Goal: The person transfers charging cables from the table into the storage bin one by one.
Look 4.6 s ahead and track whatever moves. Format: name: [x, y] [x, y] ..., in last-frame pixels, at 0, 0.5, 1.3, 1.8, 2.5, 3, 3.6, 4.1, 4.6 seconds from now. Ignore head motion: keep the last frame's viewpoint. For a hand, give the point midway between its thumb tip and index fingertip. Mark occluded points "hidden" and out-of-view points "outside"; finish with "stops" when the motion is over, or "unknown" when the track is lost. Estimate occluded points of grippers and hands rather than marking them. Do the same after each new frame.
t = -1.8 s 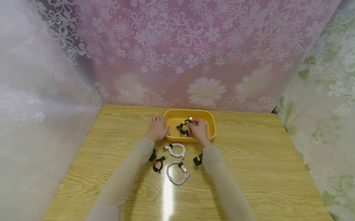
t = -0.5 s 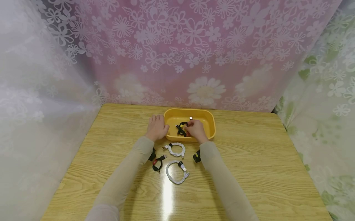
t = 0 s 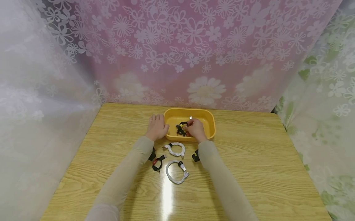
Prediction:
right hand: [189, 126] [190, 124] [194, 122] [195, 133] [194, 150] [190, 162] [187, 168] stops

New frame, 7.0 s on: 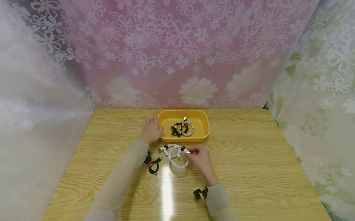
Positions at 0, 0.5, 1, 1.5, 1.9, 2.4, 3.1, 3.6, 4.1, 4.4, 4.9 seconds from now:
large white coiled cable: [179, 157] [181, 149] [182, 140] [186, 132] [190, 128] stops
right hand: [190, 152] [191, 144] [192, 137] [196, 129] [199, 125] [200, 122] [200, 123] [200, 125] [199, 127] [199, 127] [199, 124]

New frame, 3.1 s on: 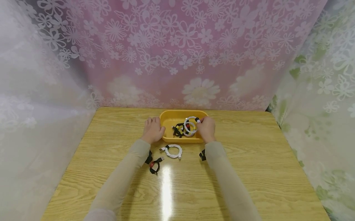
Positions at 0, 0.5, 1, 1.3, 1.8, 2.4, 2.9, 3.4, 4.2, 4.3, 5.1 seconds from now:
right hand: [202, 124] [202, 126] [201, 128] [201, 127] [201, 124] [197, 125] [195, 130] [190, 140] [186, 147] [185, 147] [184, 150]

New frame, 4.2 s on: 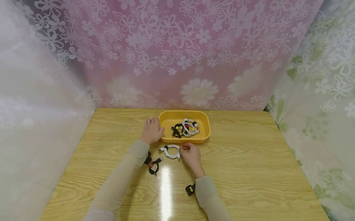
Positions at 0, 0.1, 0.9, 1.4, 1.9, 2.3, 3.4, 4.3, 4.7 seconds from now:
small white coiled cable: [172, 152] [172, 152] [173, 153] [173, 153] [173, 155] [173, 154] [175, 151] [178, 143] [181, 136]
right hand: [185, 147] [184, 148] [183, 150] [184, 150] [183, 151] [183, 151] [186, 148] [189, 140] [192, 134]

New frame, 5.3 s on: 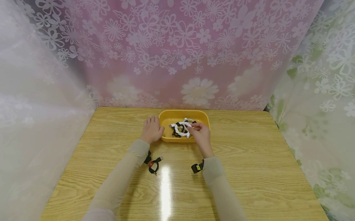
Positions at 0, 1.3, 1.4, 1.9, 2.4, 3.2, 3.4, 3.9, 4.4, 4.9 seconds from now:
right hand: [193, 126] [188, 121] [188, 121] [187, 122] [187, 122] [187, 122] [188, 122] [189, 120] [190, 120] [186, 125]

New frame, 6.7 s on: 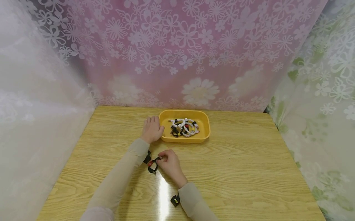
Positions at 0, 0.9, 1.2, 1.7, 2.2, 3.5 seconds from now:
black coiled cable with red tie: [153, 166] [153, 168] [155, 168] [157, 169] [159, 164] [166, 154]
right hand: [162, 158] [161, 162] [164, 164] [166, 164] [168, 160] [175, 152]

